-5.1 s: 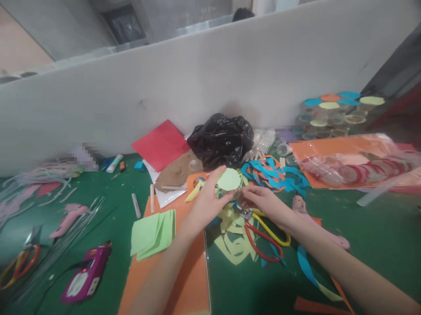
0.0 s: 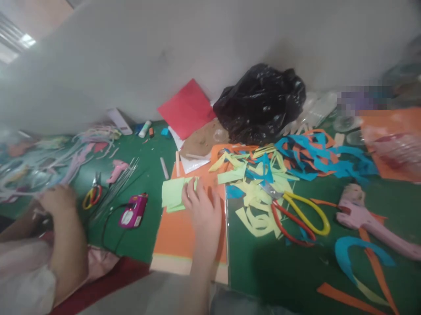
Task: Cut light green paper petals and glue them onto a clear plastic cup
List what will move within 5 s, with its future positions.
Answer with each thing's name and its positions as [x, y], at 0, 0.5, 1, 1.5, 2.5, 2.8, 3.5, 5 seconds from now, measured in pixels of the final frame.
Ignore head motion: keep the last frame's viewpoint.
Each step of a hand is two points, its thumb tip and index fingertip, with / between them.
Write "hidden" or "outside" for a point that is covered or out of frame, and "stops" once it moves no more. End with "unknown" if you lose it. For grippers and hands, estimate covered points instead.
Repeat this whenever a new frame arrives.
light green paper square: [176, 192] [179, 190] [178, 194] [176, 212] [283, 232] [283, 226] [280, 218] [281, 229]
left hand: [210, 191]/[200, 180] [186, 197]/[175, 189] [184, 202]/[186, 197] [185, 212]/[182, 210] [270, 223]/[269, 225] [272, 220]/[269, 218] [272, 221]/[264, 237] [280, 227]/[271, 223]

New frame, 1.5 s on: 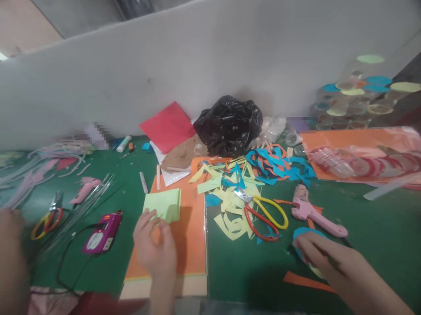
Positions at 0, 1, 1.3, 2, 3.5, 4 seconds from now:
light green paper square: [157, 222] [252, 228] [252, 224] [250, 218] [251, 227] [253, 222]
left hand: [166, 222]/[162, 220] [242, 222]/[242, 225] [243, 220]/[242, 220] [244, 221]/[239, 237] [249, 224]/[244, 223] [258, 226]/[256, 244]
right hand: [295, 244]/[298, 260] [252, 224]/[244, 224] [250, 220]/[255, 230] [251, 223]/[261, 235] [256, 227]/[253, 214] [259, 224]/[258, 211]

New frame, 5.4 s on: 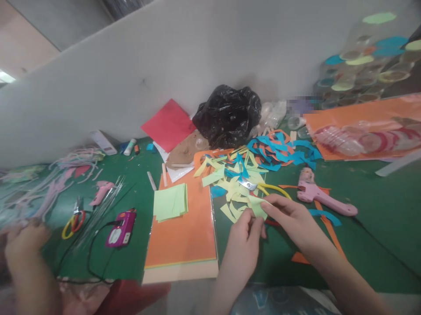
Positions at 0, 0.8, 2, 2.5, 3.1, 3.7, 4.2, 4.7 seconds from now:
light green paper square: [257, 207] [255, 211] [261, 218] [255, 215] [252, 213] [220, 205] [204, 201] [218, 195]
large scissors with red and yellow handles: [264, 192] [264, 192] [264, 192] [264, 192] [264, 192] [263, 193] [268, 178] [274, 165]
left hand: [260, 216]/[260, 233] [256, 219]/[254, 236] [259, 228]/[256, 246] [254, 224]/[251, 243] [250, 216]/[246, 231] [220, 212]/[223, 216] [206, 206]/[212, 209] [216, 203]/[221, 206]
right hand: [259, 203]/[261, 213] [262, 207]/[271, 224] [251, 203]/[267, 217] [250, 204]/[258, 216] [253, 206]/[258, 219] [267, 199]/[269, 198] [262, 193]/[274, 184] [257, 175]/[257, 186]

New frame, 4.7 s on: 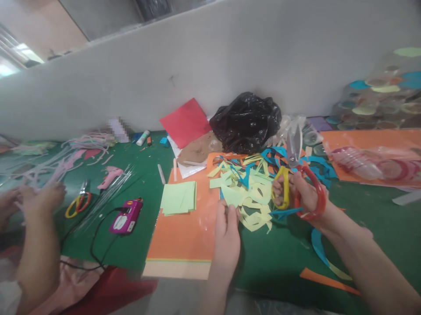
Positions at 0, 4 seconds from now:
light green paper square: [232, 196] [259, 185]
large scissors with red and yellow handles: [295, 175] [285, 227]
left hand: [231, 204]/[234, 207] [257, 194]/[256, 201]
right hand: [277, 182]/[272, 194] [275, 236]/[291, 251]

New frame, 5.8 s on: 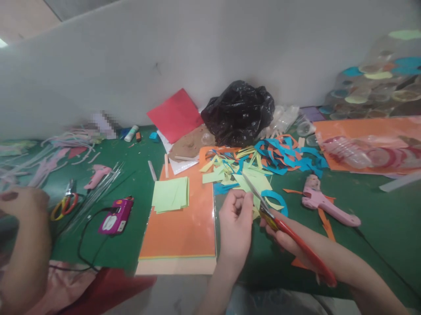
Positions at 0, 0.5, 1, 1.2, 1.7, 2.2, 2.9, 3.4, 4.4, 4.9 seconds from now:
light green paper square: [249, 185] [250, 187] [249, 191] [249, 196] [229, 194] [238, 187] [251, 175] [256, 183] [251, 185] [240, 190]
large scissors with red and yellow handles: [271, 215] [271, 213] [269, 213] [268, 213] [283, 209] [275, 204] [264, 197] [270, 192] stops
left hand: [250, 191]/[248, 205] [254, 192]/[250, 206] [257, 196]/[254, 209] [256, 196]/[251, 211] [234, 195]/[232, 206] [243, 191]/[244, 190] [256, 172]/[255, 179] [266, 188]/[260, 182] [246, 180]/[240, 194] [236, 188]/[233, 194]

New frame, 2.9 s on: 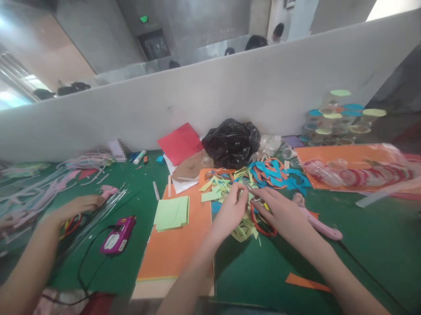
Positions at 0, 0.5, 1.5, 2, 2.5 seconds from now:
light green paper square: [245, 192] [250, 200] [245, 203] [237, 208] [231, 208]
clear plastic cup: [312, 170] [312, 170] [312, 170] [311, 165] [281, 155]
left hand: [247, 189]/[247, 195] [256, 202]/[252, 198] [240, 196]/[235, 209] [232, 205]/[230, 211] [225, 206]/[219, 198]
right hand: [255, 201]/[249, 193] [257, 199]/[261, 208] [264, 198]/[270, 210] [298, 157]/[309, 157] [287, 161]/[288, 160]

